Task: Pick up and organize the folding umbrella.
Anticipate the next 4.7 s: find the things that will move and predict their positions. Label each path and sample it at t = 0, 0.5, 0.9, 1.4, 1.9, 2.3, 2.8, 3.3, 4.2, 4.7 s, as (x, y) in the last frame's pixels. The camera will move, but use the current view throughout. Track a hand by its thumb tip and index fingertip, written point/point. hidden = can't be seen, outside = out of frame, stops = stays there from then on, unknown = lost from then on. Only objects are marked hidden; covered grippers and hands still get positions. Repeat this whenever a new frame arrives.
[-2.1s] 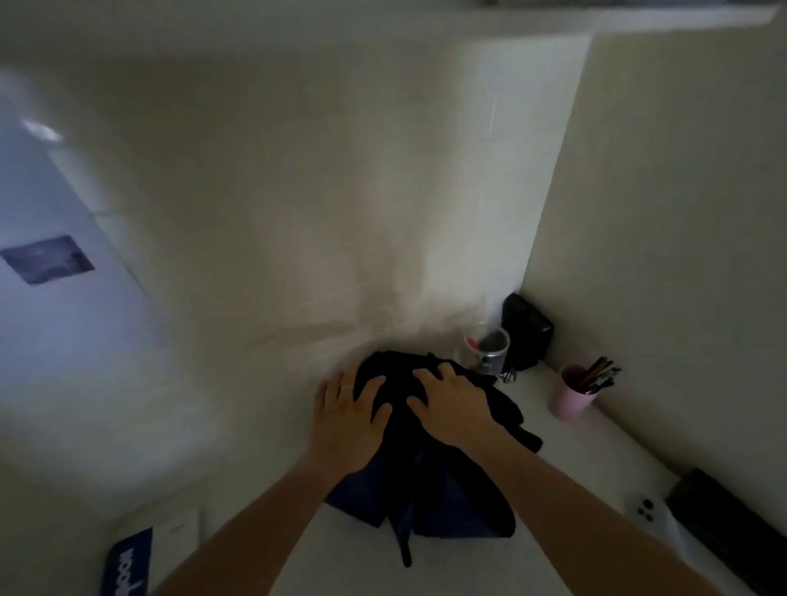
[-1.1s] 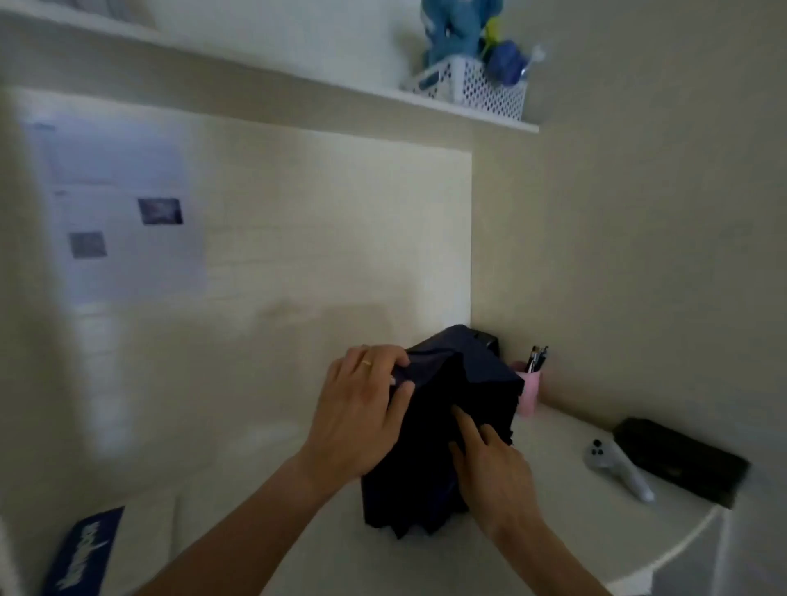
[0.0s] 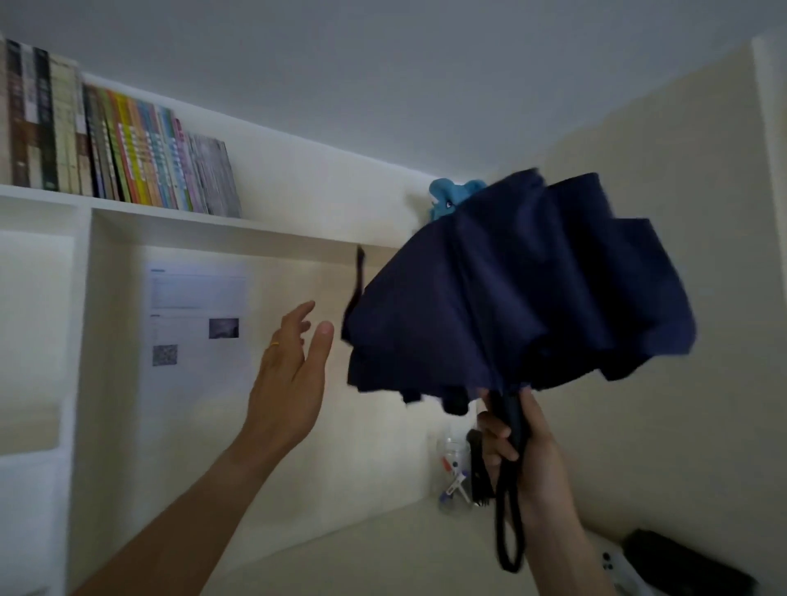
navy folding umbrella: (510, 301) (485, 357) (407, 462) (387, 536) (369, 556) (371, 558) (376, 555) (379, 562) (390, 564) (358, 473)
left hand: (325, 321)/(318, 300) (334, 357)/(339, 335) (346, 443)/(349, 430) (326, 470)/(320, 469) (317, 493)/(310, 491) (345, 497)/(340, 491) (382, 489)/(383, 486) (392, 514)/(390, 499) outside (314, 461)/(315, 478)
right hand: (515, 385)/(490, 401) (484, 430)/(454, 422) (443, 496)/(426, 500) (364, 578)/(366, 578) (343, 549)/(358, 557) (365, 469)/(354, 464) (398, 472)/(391, 461) (402, 535)/(395, 505) (421, 495)/(416, 486) (409, 432)/(404, 427)

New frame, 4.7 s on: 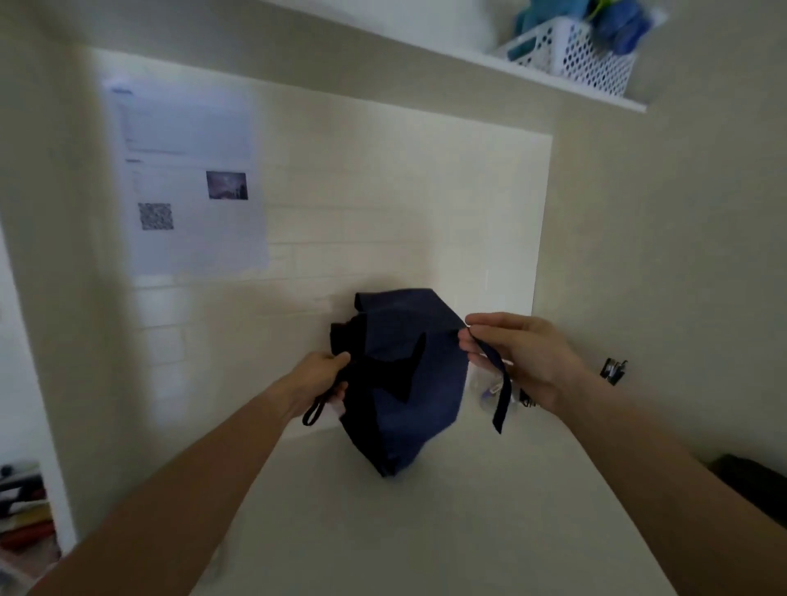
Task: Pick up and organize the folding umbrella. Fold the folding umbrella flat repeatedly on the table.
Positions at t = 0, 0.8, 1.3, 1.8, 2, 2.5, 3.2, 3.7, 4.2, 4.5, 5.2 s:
navy folding umbrella: (400, 375) (389, 476) (393, 480) (387, 496) (386, 497) (376, 490) (378, 487) (396, 486) (397, 496) (391, 502) (385, 504)
left hand: (346, 355)/(347, 374) (413, 550)/(403, 515) outside/(414, 587) outside outside outside (358, 576)/(364, 526) (373, 429)/(359, 426) (371, 476)/(368, 465) (353, 511)/(358, 531) (350, 589)/outside
right hand: (475, 333)/(466, 325) outside outside outside outside (394, 574)/(386, 533) (424, 472)/(440, 458) (431, 468)/(433, 447) (437, 519)/(442, 489) (437, 547)/(437, 537) (441, 587)/(437, 581)

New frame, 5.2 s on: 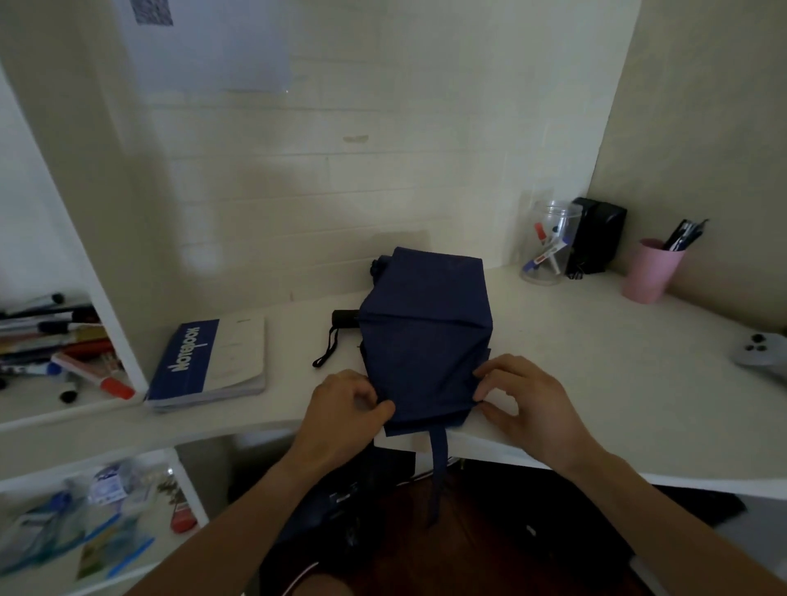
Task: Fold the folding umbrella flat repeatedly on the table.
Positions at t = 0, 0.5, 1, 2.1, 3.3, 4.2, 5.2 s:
left hand: (391, 404)/(376, 412) (415, 404)/(421, 364) (407, 405)/(416, 365) (400, 283)/(392, 282) (397, 379)/(376, 385) (389, 371)/(397, 359) (397, 381)/(404, 365)
right hand: (482, 409)/(479, 401) (482, 419)/(483, 414) (438, 381)/(427, 361) (467, 322)/(469, 318) (473, 391)/(483, 362) (489, 379)/(485, 363) (479, 377)/(491, 369)

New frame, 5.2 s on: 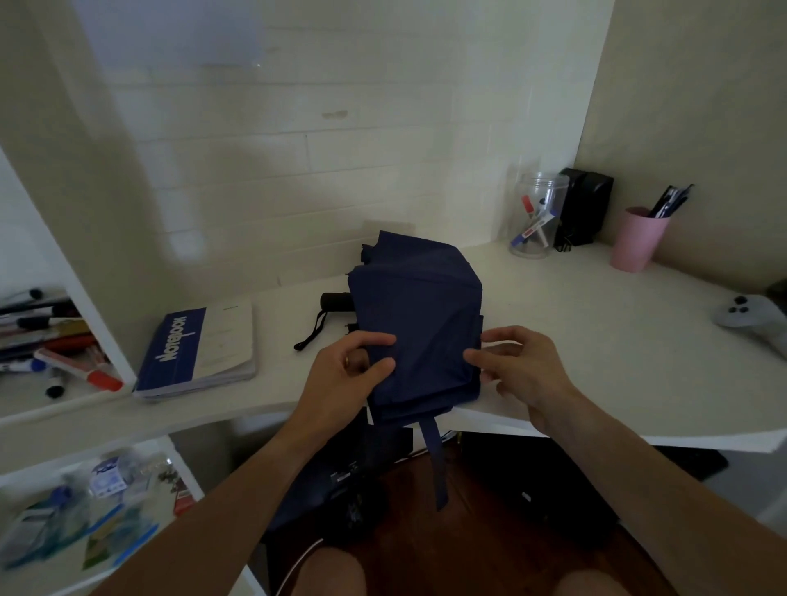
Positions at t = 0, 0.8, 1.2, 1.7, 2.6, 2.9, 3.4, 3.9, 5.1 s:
left hand: (388, 358)/(393, 342) (400, 365)/(384, 377) (422, 390)/(432, 355) (402, 378)/(416, 339) (396, 380)/(406, 338) (389, 310)/(360, 288) (389, 301)/(386, 294) (379, 317)/(382, 327) (398, 388)/(392, 342)
right hand: (468, 351)/(481, 342) (473, 385)/(466, 374) (444, 350)/(434, 320) (437, 373)/(435, 332) (463, 301)/(459, 260) (468, 332)/(467, 290) (460, 336)/(467, 328) (465, 325)/(473, 322) (467, 380)/(467, 352)

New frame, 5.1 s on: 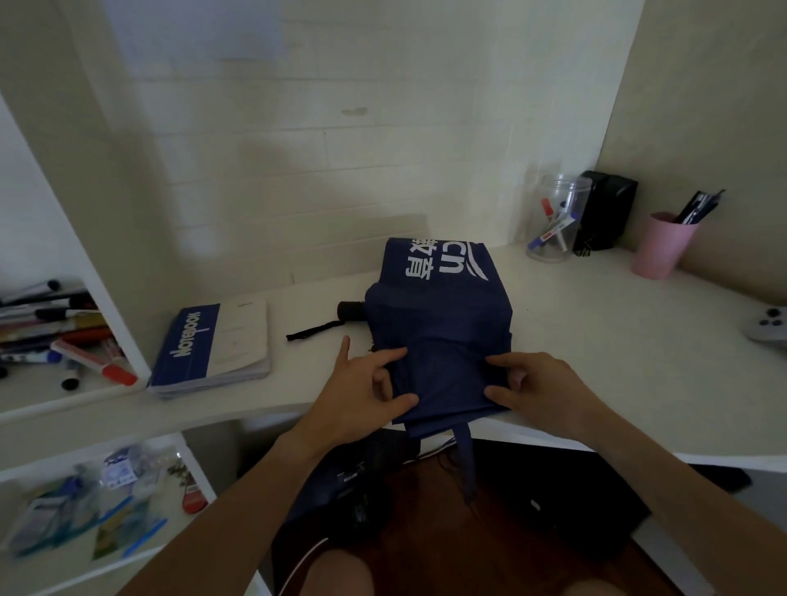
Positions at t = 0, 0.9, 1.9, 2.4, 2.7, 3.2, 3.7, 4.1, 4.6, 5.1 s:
navy folding umbrella: (440, 332) (442, 325) (445, 331) (445, 330) (444, 335) (449, 338) stops
left hand: (414, 393)/(408, 346) (371, 346)/(385, 349) (436, 400)/(448, 358) (436, 400)/(448, 357) (434, 399)/(445, 356) (412, 325)/(394, 331) (415, 351)/(395, 324) (402, 365)/(415, 350) (412, 395)/(411, 342) (422, 384)/(410, 343)
right hand: (485, 388)/(485, 358) (472, 380)/(456, 338) (491, 387)/(476, 345) (469, 273)/(475, 265) (493, 333)/(490, 289) (499, 397)/(500, 353) (494, 376)/(511, 330) (513, 352)/(520, 339) (508, 381)/(496, 361) (495, 385)/(492, 339)

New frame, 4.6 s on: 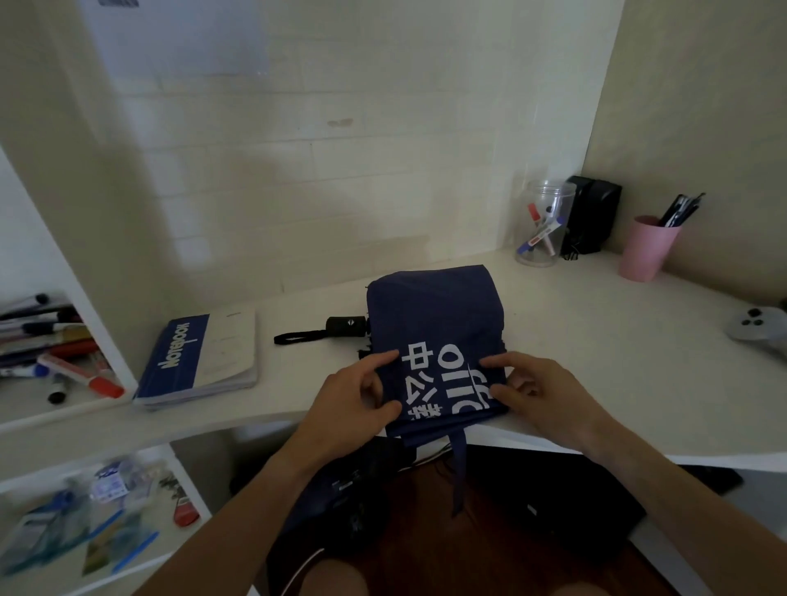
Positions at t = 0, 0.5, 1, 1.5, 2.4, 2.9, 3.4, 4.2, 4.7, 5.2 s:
left hand: (398, 402)/(396, 349) (409, 390)/(396, 350) (401, 405)/(392, 365) (412, 405)/(427, 363) (414, 402)/(424, 373) (398, 362)/(379, 337) (409, 400)/(385, 349) (438, 403)/(437, 351) (424, 412)/(421, 351) (422, 411)/(419, 351)
right hand: (493, 386)/(481, 366) (481, 390)/(477, 344) (460, 397)/(448, 353) (463, 395)/(454, 358) (502, 387)/(503, 383) (481, 360)/(495, 341) (488, 388)/(482, 368) (445, 401)/(442, 345) (482, 280)/(499, 286) (479, 325)/(475, 278)

